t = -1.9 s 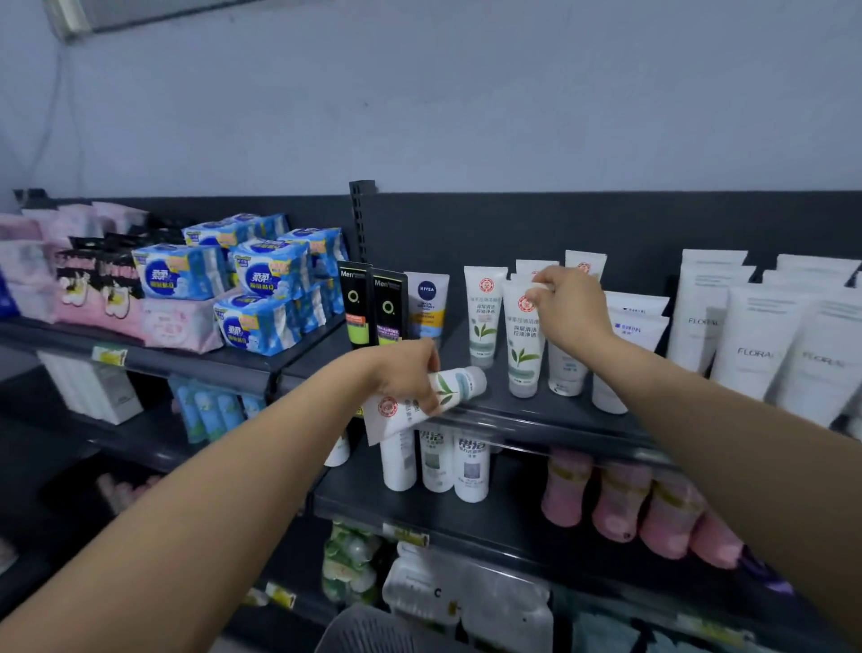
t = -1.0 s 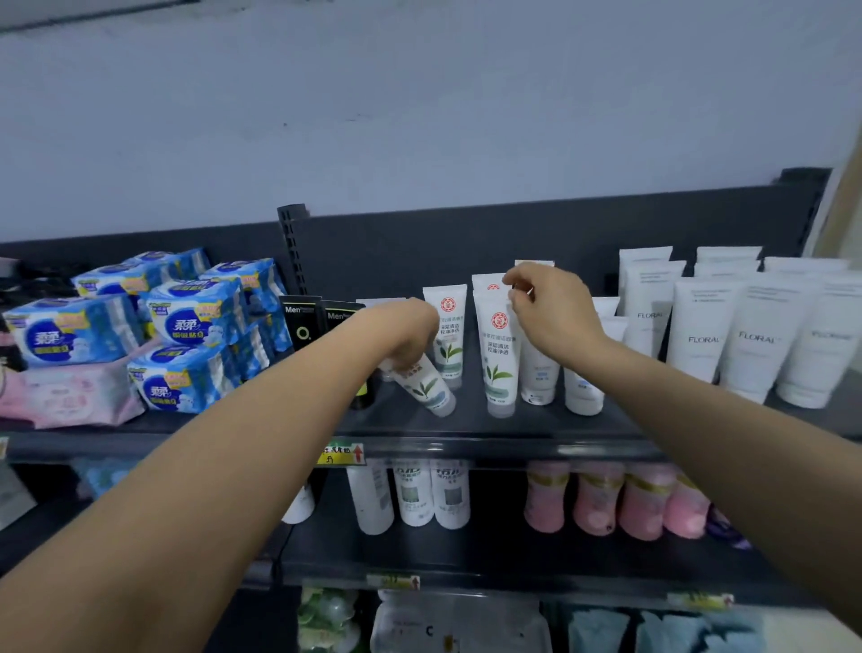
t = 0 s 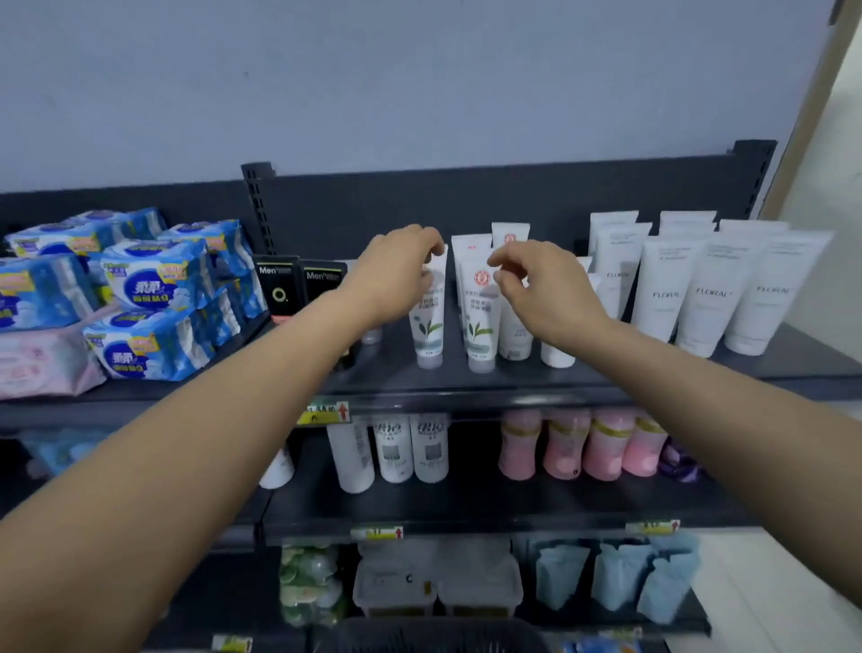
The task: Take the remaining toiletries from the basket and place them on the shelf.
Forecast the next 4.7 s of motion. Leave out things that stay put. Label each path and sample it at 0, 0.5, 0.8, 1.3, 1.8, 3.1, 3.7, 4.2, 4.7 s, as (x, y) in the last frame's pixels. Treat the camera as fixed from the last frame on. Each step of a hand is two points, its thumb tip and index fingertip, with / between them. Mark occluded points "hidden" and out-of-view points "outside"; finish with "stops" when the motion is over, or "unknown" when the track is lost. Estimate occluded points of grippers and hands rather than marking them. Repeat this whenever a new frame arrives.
short white tube with blue logo: hidden outside outside outside outside outside (410, 581) (482, 461) (528, 372)
white tube with red logo and green leaves: hidden outside outside outside outside outside (490, 486) (605, 373) (653, 277)
left hand: (430, 267)/(440, 247) (389, 547)/(398, 533) outside outside outside outside (391, 525)/(380, 528) (455, 399)/(444, 419) (488, 320)/(476, 301)
right hand: (500, 263)/(488, 255) (436, 524)/(437, 510) outside/(449, 645) outside outside (489, 651)/(485, 648) (522, 475)/(495, 473) (618, 359)/(575, 370) (588, 309)/(583, 292)

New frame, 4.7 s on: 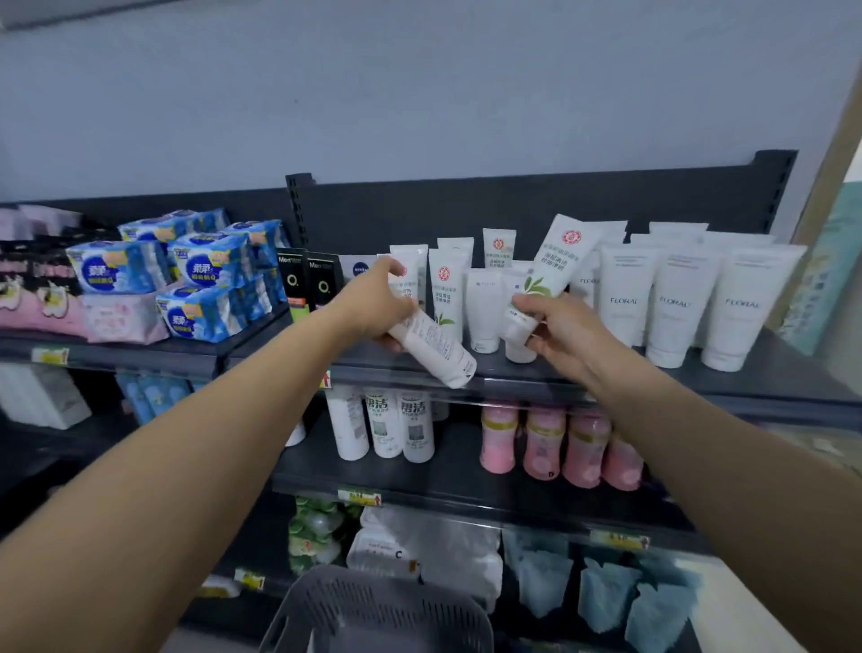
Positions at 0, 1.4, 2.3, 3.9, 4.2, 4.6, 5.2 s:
short white tube with blue logo: (432, 345) (548, 329) (566, 324) stops
white tube with red logo and green leaves: (550, 273) (637, 233) (643, 244) (392, 306) stops
left hand: (412, 302)/(407, 286) (560, 288)/(544, 300) (553, 292)/(553, 277) (337, 318)/(339, 322) (346, 342)/(353, 348) (333, 533)/(325, 546) outside
right hand: (510, 301)/(513, 287) (595, 271)/(601, 256) (604, 288)/(609, 269) (375, 333)/(400, 311) (385, 331)/(397, 318) (364, 530)/(375, 535) outside

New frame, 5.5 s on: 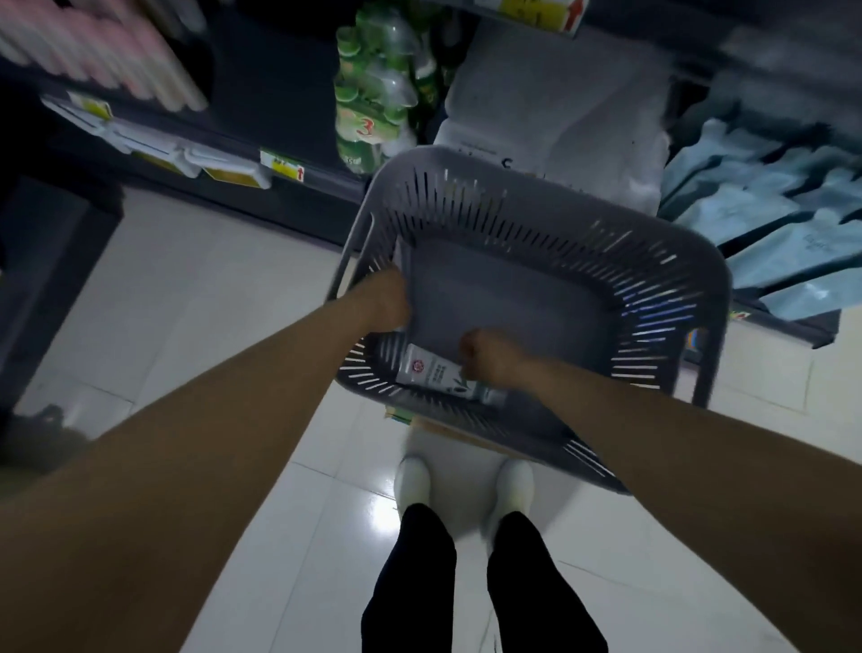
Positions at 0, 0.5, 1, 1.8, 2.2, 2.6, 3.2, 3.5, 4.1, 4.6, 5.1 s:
Nivea Men tube: (401, 267) (453, 284) (480, 289) hidden hidden hidden hidden hidden hidden hidden hidden
white tube with red logo and green leaves: (448, 377) (466, 386) (522, 330) hidden hidden hidden hidden hidden hidden hidden hidden
left hand: (405, 302)/(395, 294) (422, 305)/(414, 301) (471, 322)/(459, 312) unknown
right hand: (466, 369)/(467, 356) (478, 399)/(478, 375) (531, 351)/(528, 327) unknown

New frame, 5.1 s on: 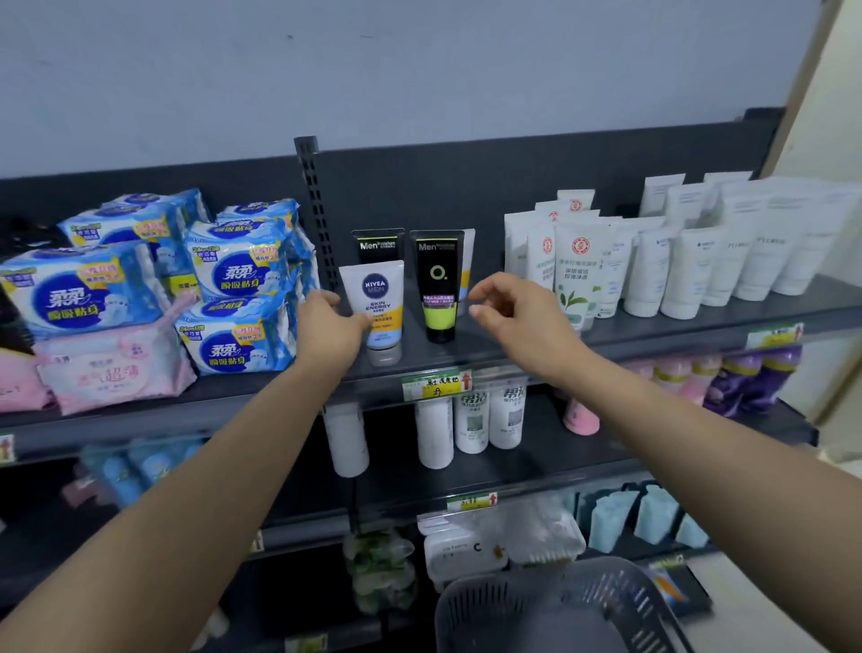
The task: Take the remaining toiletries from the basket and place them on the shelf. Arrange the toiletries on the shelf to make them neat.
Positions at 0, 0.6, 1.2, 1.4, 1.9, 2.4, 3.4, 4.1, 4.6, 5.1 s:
white Floral tube: hidden hidden hidden (810, 182) (810, 182) (810, 182) (759, 194) (749, 172) stops
white Floral tube: hidden hidden (731, 181) (731, 181) (731, 181) (731, 181) (743, 183) (815, 155) stops
white Floral tube: (812, 242) (812, 242) (812, 242) (812, 242) (812, 242) (812, 242) (812, 242) (812, 242) (812, 242) (800, 217)
white Floral tube: hidden hidden hidden (750, 191) (750, 191) (750, 191) (750, 191) (750, 191) (770, 187) (776, 183)
left hand: (366, 309)/(335, 296) (788, 278)/(787, 268) outside outside/(855, 210) (850, 166)/(841, 164) (787, 152)/(780, 148) (709, 186)/(699, 180) (731, 155)/(728, 152) (765, 185)/(759, 181) (744, 182)/(742, 178)
right hand: (472, 300)/(468, 298) (837, 268)/(804, 256) outside outside outside (838, 158)/(823, 161) (757, 169)/(749, 172) (769, 144)/(759, 144) (836, 170)/(823, 180) (795, 177)/(807, 179)

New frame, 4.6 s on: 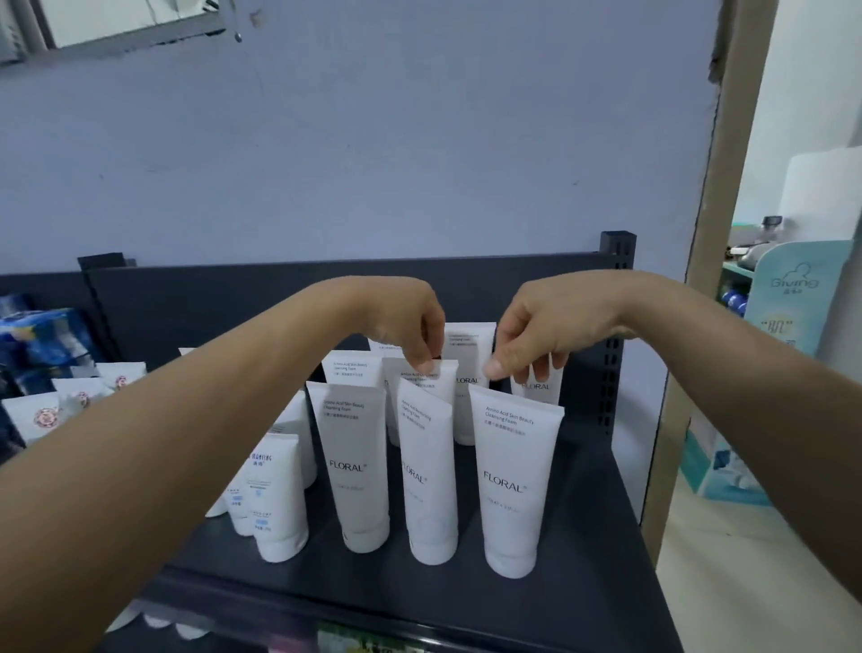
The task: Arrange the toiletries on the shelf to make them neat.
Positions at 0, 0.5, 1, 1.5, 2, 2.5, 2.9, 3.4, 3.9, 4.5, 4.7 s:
white Floral tube: (512, 482) (527, 430) (521, 413) (516, 413) (450, 429) stops
white Floral tube: (428, 377) (451, 372) (459, 370) (461, 372) (463, 355) stops
white Floral tube: (427, 474) (427, 474) (427, 474) (427, 474) (427, 474) (424, 474) (459, 469) (543, 451) (538, 453) (531, 461) (531, 461)
white Floral tube: (354, 467) (354, 467) (354, 467) (354, 467) (354, 467) (354, 467) (356, 466) (429, 459) (442, 452) stops
white Floral tube: (353, 370) (353, 370) (353, 370) (353, 370) (353, 370) (353, 370) (353, 370) (353, 370) (353, 370) (353, 370) (352, 417)
left hand: (436, 370)/(439, 360) (439, 355)/(443, 349) (452, 354)/(456, 347) (455, 351)/(458, 345) (446, 334)/(452, 328) (375, 364)/(370, 359) (359, 409)/(339, 399) (434, 402)/(415, 384) (442, 398)/(439, 389) (324, 338)/(330, 328) (331, 354)/(338, 332)
right hand: (476, 375)/(503, 383) (526, 360)/(558, 366) (533, 347)/(537, 340) (547, 341)/(536, 342) (513, 312)/(508, 316) (382, 407)/(413, 406) (452, 396)/(480, 402) (528, 379)/(543, 363) (533, 396)/(540, 393) (406, 314)/(409, 318) (393, 309)/(397, 310)

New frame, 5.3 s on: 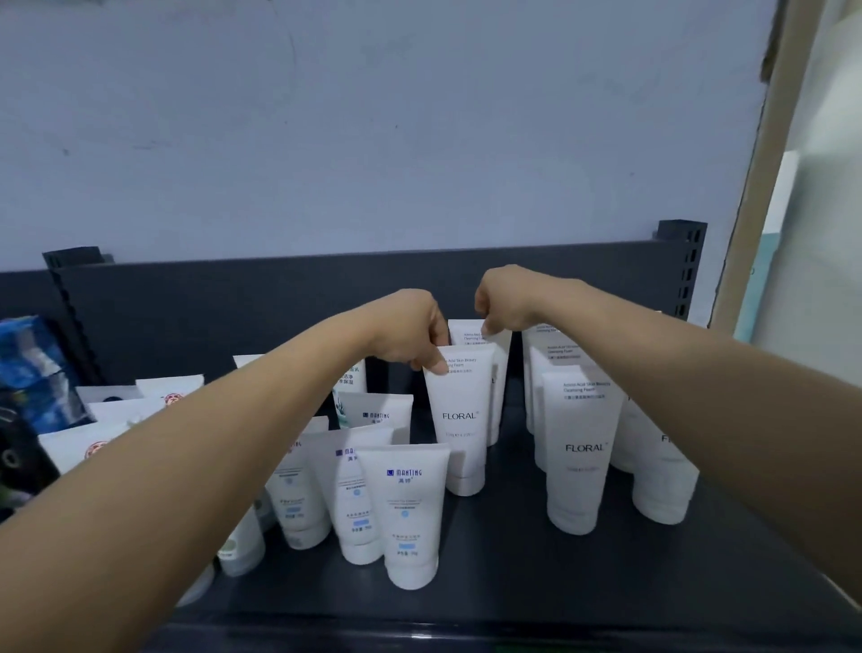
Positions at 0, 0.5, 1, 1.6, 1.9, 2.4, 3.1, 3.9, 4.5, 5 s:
white Floral tube: (461, 417) (442, 391) (447, 349) (478, 307) (532, 303) (610, 476) (597, 495) (601, 494) (606, 504) (606, 504)
white Floral tube: (490, 370) (485, 324) (510, 253) (646, 188) outside outside (760, 512) (763, 523) (762, 558) (762, 558)
left hand: (447, 369)/(443, 364) (429, 341)/(426, 342) (430, 301)/(427, 300) (460, 229)/(459, 231) (515, 185)/(515, 197) (606, 398)/(628, 408) (593, 428)/(584, 427) (599, 427)/(583, 410) (437, 391)/(440, 388) (310, 402)/(314, 390)
right hand: (476, 326)/(485, 318) (512, 268)/(503, 275) (564, 182)/(551, 190) (718, 63)/(692, 72) outside (819, 333)/(777, 337) (754, 386)/(720, 395) (747, 392)/(714, 387) (578, 318)/(545, 321) (411, 367)/(407, 373)

